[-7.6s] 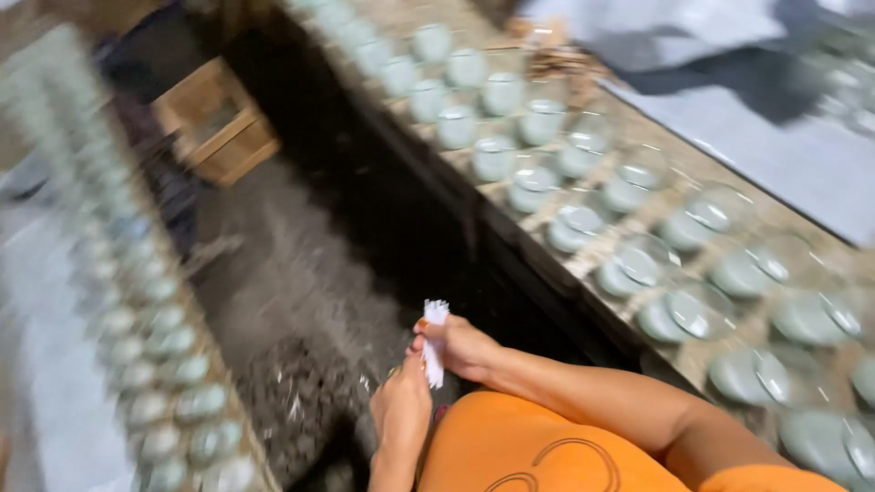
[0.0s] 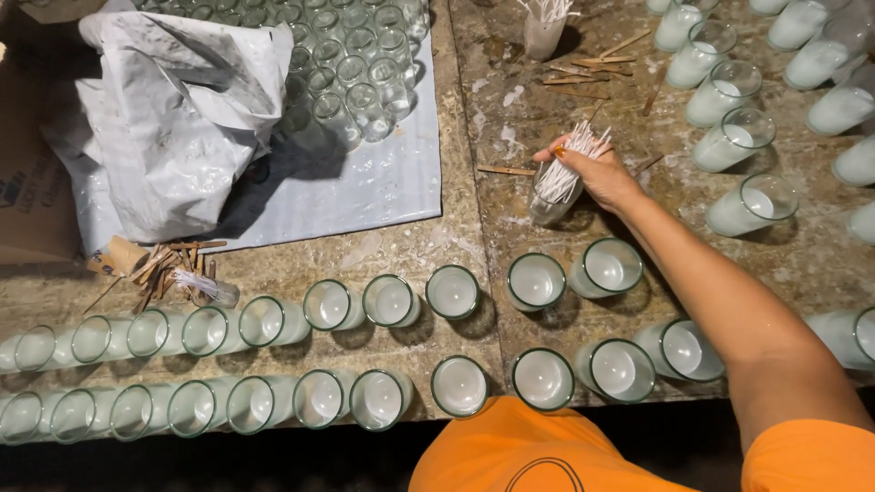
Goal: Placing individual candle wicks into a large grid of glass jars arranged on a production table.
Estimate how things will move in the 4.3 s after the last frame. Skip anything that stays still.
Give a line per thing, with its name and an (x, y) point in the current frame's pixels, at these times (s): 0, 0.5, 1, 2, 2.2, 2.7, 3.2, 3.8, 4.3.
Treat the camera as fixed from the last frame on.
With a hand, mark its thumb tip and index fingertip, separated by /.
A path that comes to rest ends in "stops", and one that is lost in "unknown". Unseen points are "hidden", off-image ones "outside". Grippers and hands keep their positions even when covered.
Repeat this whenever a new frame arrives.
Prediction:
large loose bunch of white wicks: (569, 167) (581, 155) (545, 146) (286, 360) (210, 447) outside outside outside outside
right hand: (555, 156)/(549, 147) (582, 123)/(578, 121) (540, 112)/(534, 107) (218, 333)/(227, 343) (142, 430)/(164, 432) (45, 490)/outside outside outside outside

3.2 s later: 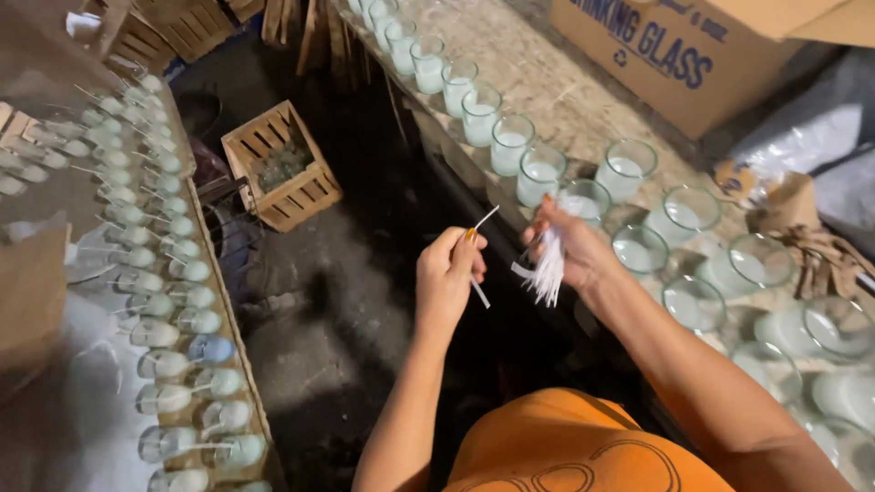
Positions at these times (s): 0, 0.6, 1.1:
large loose bunch of white wicks: (550, 257) (511, 195) (482, 170)
left hand: (470, 237)/(484, 248) (458, 140)/(473, 145) (476, 174)/(479, 200)
right hand: (543, 199)/(542, 215) (499, 144)/(495, 158) (469, 122)/(468, 136)

